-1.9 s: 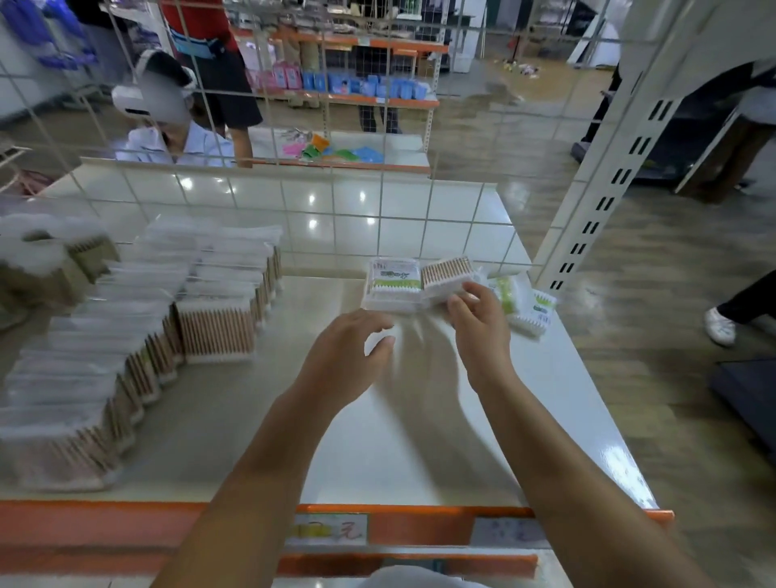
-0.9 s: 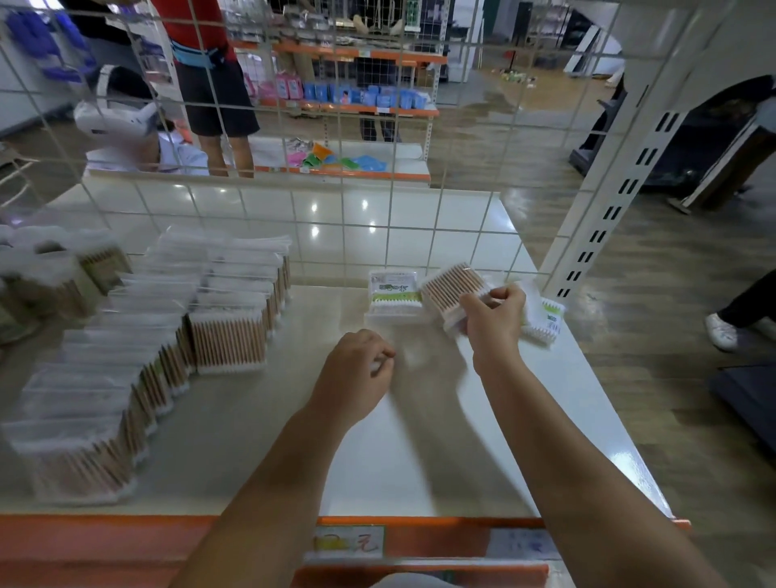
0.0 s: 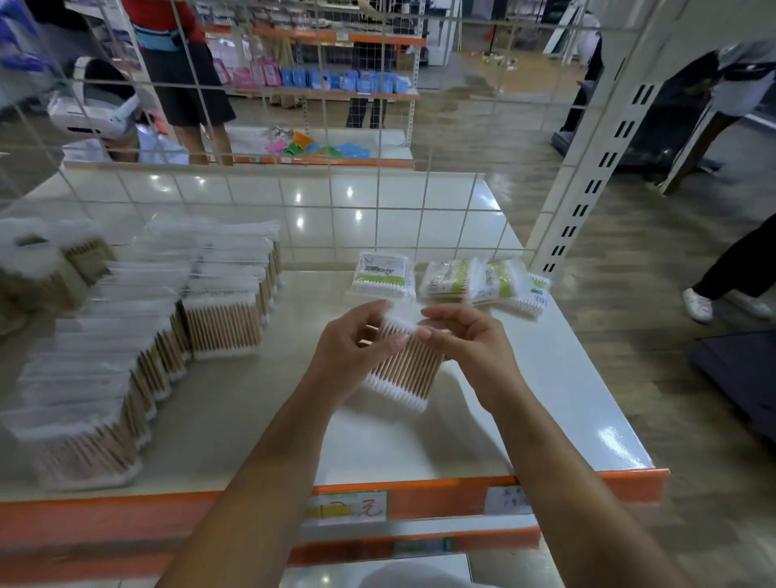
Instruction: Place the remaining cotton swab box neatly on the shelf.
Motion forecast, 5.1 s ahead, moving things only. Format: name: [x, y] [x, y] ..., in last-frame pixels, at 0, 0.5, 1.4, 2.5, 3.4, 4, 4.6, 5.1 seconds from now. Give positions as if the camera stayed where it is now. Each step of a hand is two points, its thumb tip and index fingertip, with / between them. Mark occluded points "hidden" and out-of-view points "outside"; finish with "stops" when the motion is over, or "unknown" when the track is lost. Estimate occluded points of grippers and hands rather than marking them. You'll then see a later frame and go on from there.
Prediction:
clear bag of cotton swabs: [406, 363] [357, 376] [216, 339] stops
clear bag of cotton swabs: [382, 273] [382, 273] [382, 273] [382, 273] [378, 278] [410, 295] [385, 335] [397, 335]
left hand: [406, 337]/[397, 304] [362, 350]/[358, 333] [220, 321]/[213, 306] [346, 288]/[341, 279] [347, 287]/[341, 283] [392, 329]/[381, 296] [395, 308]/[390, 259] [385, 325]/[385, 288]
right hand: [417, 334]/[422, 315] [347, 344]/[368, 318] [340, 332]/[338, 323] [390, 304]/[382, 296] [370, 293]/[392, 283] [405, 325]/[405, 299] [417, 321]/[434, 273] [418, 342]/[413, 315]

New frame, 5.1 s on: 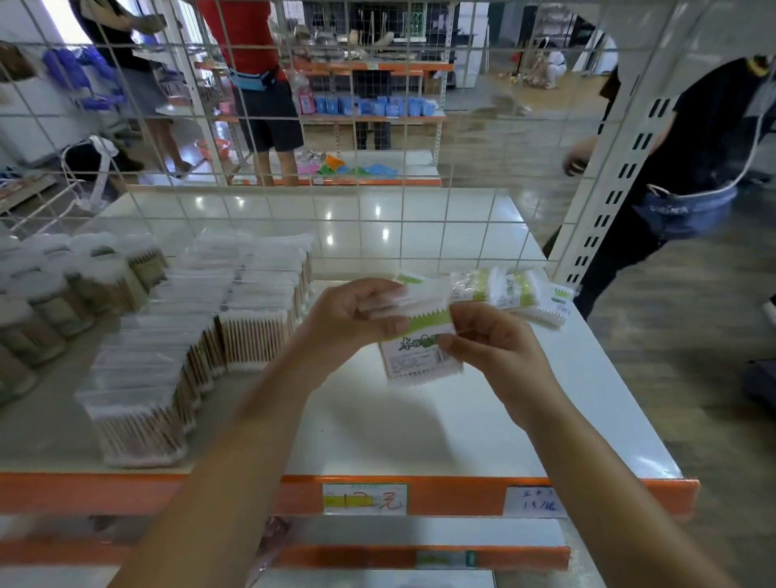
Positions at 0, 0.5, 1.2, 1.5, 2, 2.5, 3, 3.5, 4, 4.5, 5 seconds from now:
clear bag of cotton swabs: [418, 337] [420, 329] [431, 323] [419, 329] [298, 347] [231, 341] [247, 345] [240, 346] [251, 350] stops
left hand: [406, 326]/[407, 291] [405, 336]/[411, 320] [443, 361]/[429, 342] [400, 358]/[406, 338] [146, 356]/[179, 341] [97, 411]/[121, 385] [110, 416]/[135, 395] [108, 413]/[146, 392] [108, 400]/[139, 377] [219, 371]/[236, 340] [363, 360]/[357, 339]
right hand: [438, 343]/[433, 317] [444, 324]/[457, 307] [425, 323]/[428, 309] [425, 314]/[427, 307] [313, 329]/[304, 304] [257, 338]/[234, 301] [275, 329]/[265, 303] [251, 330]/[248, 311] [258, 338]/[250, 308] [292, 337]/[280, 310] [424, 342]/[403, 322]

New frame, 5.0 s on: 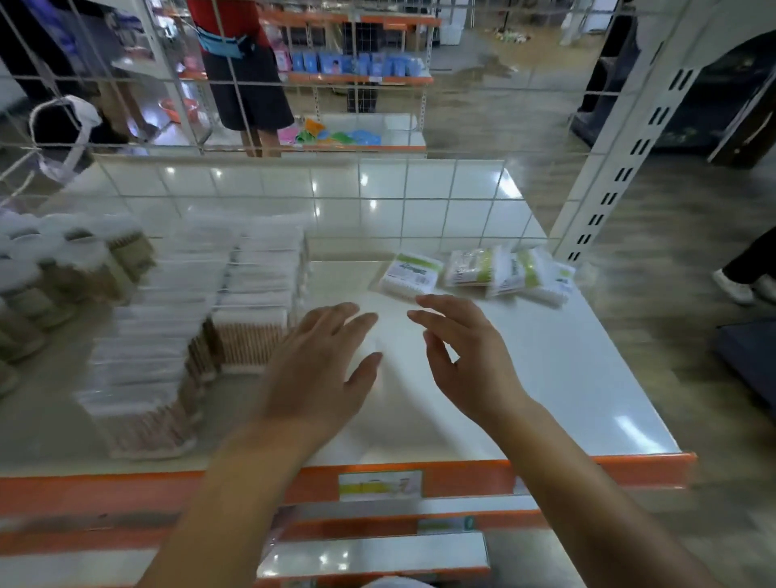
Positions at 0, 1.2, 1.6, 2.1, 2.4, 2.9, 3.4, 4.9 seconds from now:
clear bag of cotton swabs: [519, 270] [522, 269] [512, 272] [542, 286] [531, 311] [523, 316] [505, 302] [470, 317]
left hand: [375, 352]/[365, 328] [484, 304]/[482, 300] [469, 308]/[465, 310] [480, 298]/[487, 281] [493, 322]/[497, 307] [500, 327]/[507, 309] [489, 316]/[486, 297] [421, 349]/[417, 328]
right hand: [433, 329]/[412, 309] [532, 261]/[542, 252] [524, 266]/[534, 253] [552, 267]/[578, 241] [553, 285]/[572, 257] [545, 287]/[561, 272] [549, 305]/[542, 295] [479, 323]/[481, 291]

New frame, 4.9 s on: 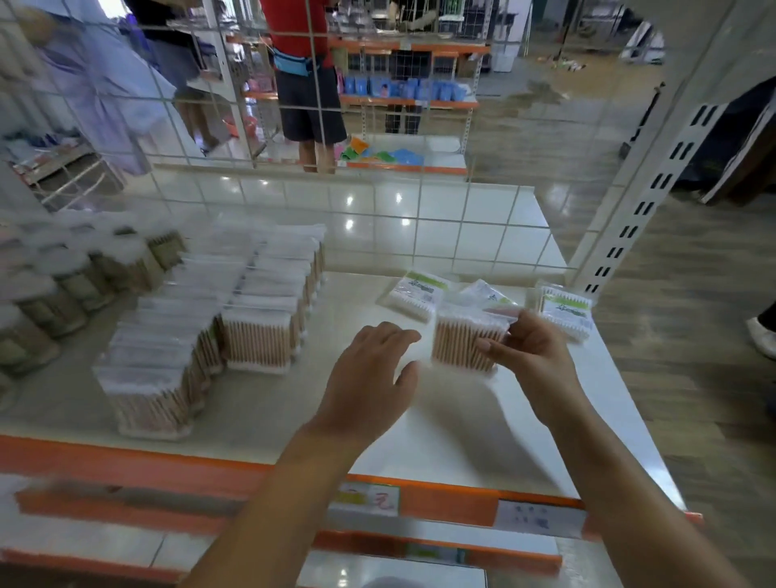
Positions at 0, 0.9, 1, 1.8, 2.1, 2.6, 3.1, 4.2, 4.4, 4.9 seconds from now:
clear bag of cotton swabs: [468, 338] [253, 349] [254, 348] [254, 353] [248, 356] stops
clear bag of cotton swabs: [418, 293] [418, 293] [418, 293] [418, 293] [418, 293] [418, 293] [418, 293] [423, 286] [414, 299] [390, 348]
left hand: [415, 365]/[416, 345] [160, 405]/[168, 333] [165, 398]/[159, 330] [158, 398]/[188, 322] [186, 382]/[210, 308] [308, 375]/[327, 301] [393, 304]/[401, 269] [400, 301]/[395, 263] [401, 316]/[382, 275] [354, 362]/[368, 337]
right hand: [478, 346]/[482, 314] [271, 354]/[275, 320] [271, 354]/[285, 312] [286, 370]/[263, 329] [271, 359]/[263, 321] [359, 363]/[355, 324] [429, 300]/[426, 278] [429, 300]/[442, 269] [431, 310]/[427, 276] [414, 342]/[431, 302]

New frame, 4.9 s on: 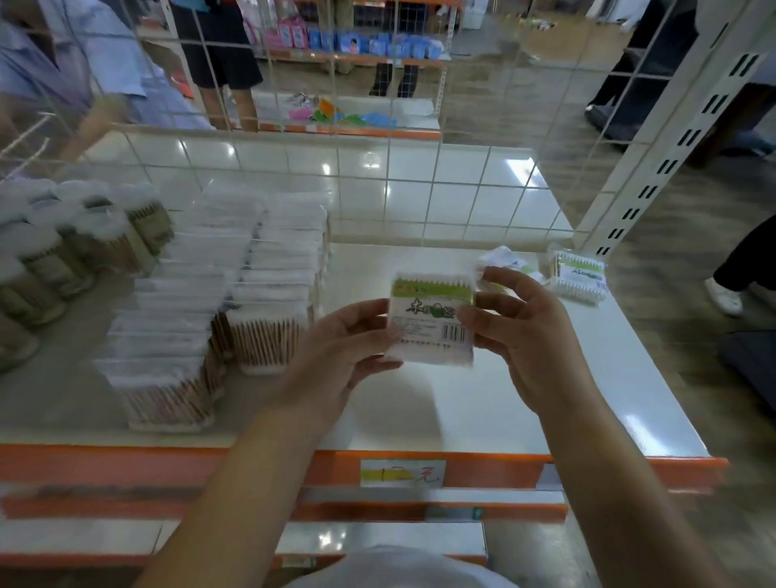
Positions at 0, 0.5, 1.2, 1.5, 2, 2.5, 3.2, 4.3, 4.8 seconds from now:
clear bag of cotton swabs: [430, 320] [432, 333] [456, 297] [459, 326] [357, 358] [265, 353] [256, 354] [265, 356] [265, 356]
left hand: [399, 337]/[405, 310] [414, 369]/[414, 324] [461, 376]/[445, 325] [441, 379]/[444, 342] [230, 342]/[237, 322] [160, 386]/[181, 349] [160, 375]/[179, 337] [434, 358]/[432, 326] [469, 294]/[464, 289]
right hand: [458, 313]/[470, 270] [474, 326]/[475, 319] [443, 336]/[437, 309] [443, 340]/[438, 305] [353, 365]/[356, 330] [251, 351]/[285, 331] [264, 351]/[265, 309] [483, 340]/[469, 324] [521, 262]/[512, 245]

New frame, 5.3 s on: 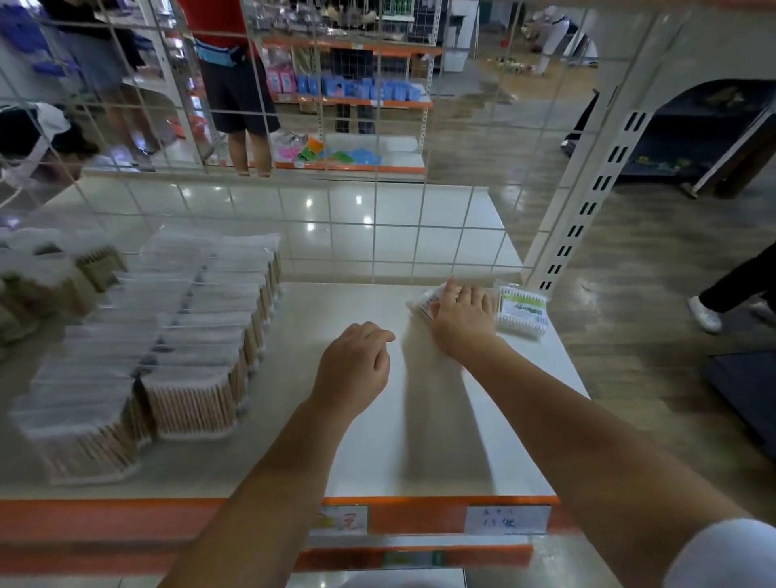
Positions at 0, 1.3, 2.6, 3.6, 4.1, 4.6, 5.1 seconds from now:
clear bag of cotton swabs: [436, 303] [424, 325] [395, 334] [396, 340] [412, 350] [347, 368] [207, 396]
left hand: [376, 344]/[387, 344] [409, 355]/[408, 338] [375, 350]/[385, 333] [398, 381]/[399, 361] [370, 365]/[377, 360] [220, 377]/[215, 360] [37, 425]/[76, 385]
right hand: [436, 301]/[458, 276] [430, 323]/[435, 307] [404, 358]/[398, 349] [399, 355]/[401, 341] [422, 351]/[443, 307] [364, 367]/[375, 332] [217, 402]/[210, 361]

